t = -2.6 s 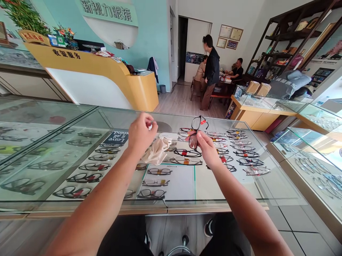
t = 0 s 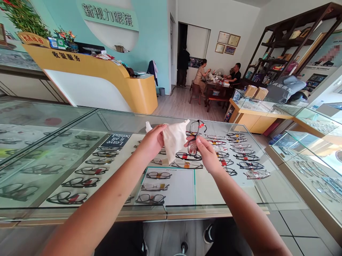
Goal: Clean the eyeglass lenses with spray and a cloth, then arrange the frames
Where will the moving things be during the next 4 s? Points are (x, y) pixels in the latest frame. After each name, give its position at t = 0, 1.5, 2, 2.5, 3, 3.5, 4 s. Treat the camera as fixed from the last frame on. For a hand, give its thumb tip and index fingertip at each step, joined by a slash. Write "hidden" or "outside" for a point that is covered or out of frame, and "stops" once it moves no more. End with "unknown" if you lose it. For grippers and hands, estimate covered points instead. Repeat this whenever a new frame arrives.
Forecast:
black-framed eyeglasses: (193, 137) (192, 139) (191, 139) (190, 140) (187, 142) (185, 144) (185, 146)
cream cleaning cloth: (174, 139) (169, 145) (169, 146) (172, 148) (169, 143) (173, 139) (179, 141)
left hand: (168, 125)/(167, 129) (170, 129)/(166, 127) (172, 130)/(166, 125) (176, 133)/(172, 133) (171, 127)/(165, 130) (182, 135)/(177, 137) (180, 138)/(186, 136)
right hand: (196, 138)/(188, 144) (194, 139)/(186, 147) (193, 140)/(184, 146) (192, 141)/(184, 148) (188, 143)/(180, 148) (185, 145)/(182, 156) (185, 145)/(184, 157)

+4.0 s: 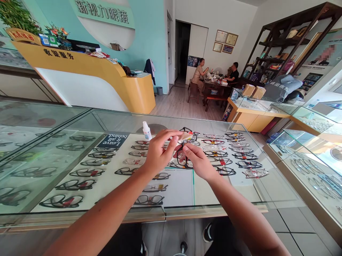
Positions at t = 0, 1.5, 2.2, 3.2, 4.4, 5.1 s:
cream cleaning cloth: (176, 142) (179, 144) (172, 154) (175, 148) (171, 151) (172, 152)
left hand: (178, 138)/(184, 136) (181, 141)/(180, 136) (179, 140)/(174, 142) (184, 143)/(180, 142) (177, 136)/(164, 132) (180, 139)/(175, 138)
right hand: (183, 146)/(182, 158) (181, 150)/(174, 162) (181, 150)/(174, 163) (183, 147)/(179, 162) (184, 147)/(177, 159) (184, 147)/(177, 158)

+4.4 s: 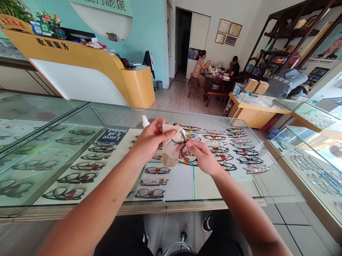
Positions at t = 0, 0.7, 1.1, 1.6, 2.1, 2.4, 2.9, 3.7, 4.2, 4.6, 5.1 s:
left hand: (178, 131)/(164, 126) (181, 134)/(176, 133) (181, 132)/(167, 127) (184, 132)/(180, 145) (186, 137)/(188, 140) (186, 138)/(183, 142) (188, 138)/(180, 144) (181, 134)/(180, 137) (183, 137)/(181, 135) (185, 136)/(180, 147) (185, 137)/(182, 145)

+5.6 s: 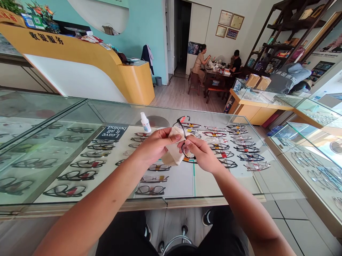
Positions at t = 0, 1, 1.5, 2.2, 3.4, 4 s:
black-framed eyeglasses: (185, 137) (186, 136) (195, 130) (190, 130) (193, 130) (198, 128)
cream cleaning cloth: (174, 148) (171, 146) (179, 152) (180, 152) (182, 151) (185, 150)
left hand: (184, 136)/(180, 139) (178, 126)/(179, 130) (188, 137)/(190, 139) (193, 144)/(187, 141) (191, 138)/(190, 138) (191, 148)/(188, 146)
right hand: (185, 140)/(179, 151) (189, 137)/(182, 148) (197, 131)/(196, 144) (181, 145)/(185, 144) (188, 139)/(187, 142) (194, 133)/(193, 139)

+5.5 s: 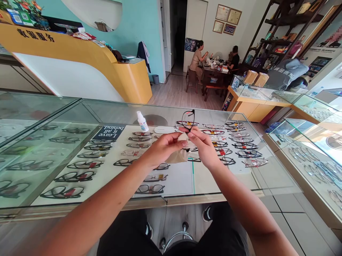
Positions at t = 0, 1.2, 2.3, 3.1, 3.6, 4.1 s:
black-framed eyeglasses: (188, 130) (190, 131) (189, 131) (188, 132) (188, 131) (216, 118)
cream cleaning cloth: (180, 151) (184, 146) (184, 145) (184, 147) (179, 149) hidden
left hand: (191, 143)/(190, 141) (188, 147)/(193, 138) (190, 148)/(190, 138) (191, 149)/(191, 137) (184, 136)/(188, 136) unknown
right hand: (188, 133)/(186, 143) (192, 130)/(178, 132) (190, 132)/(184, 143) (189, 131)/(186, 145) (189, 133)/(191, 148) (220, 116)/(207, 117)

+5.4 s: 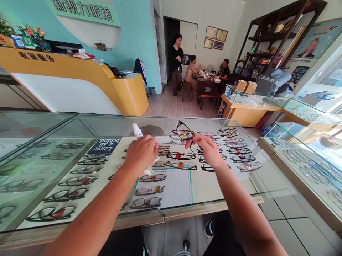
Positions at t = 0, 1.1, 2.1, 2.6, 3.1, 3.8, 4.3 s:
black-framed eyeglasses: (185, 137) (177, 137) (175, 90) (176, 88) (179, 87) (182, 91) (182, 89)
left hand: (159, 147)/(158, 147) (171, 140)/(162, 125) unknown
right hand: (193, 137)/(188, 150) (193, 141)/(190, 135) (191, 103)/(203, 87) (193, 102)/(209, 90) (194, 102)/(209, 88) (198, 103)/(208, 91) (199, 101)/(212, 89)

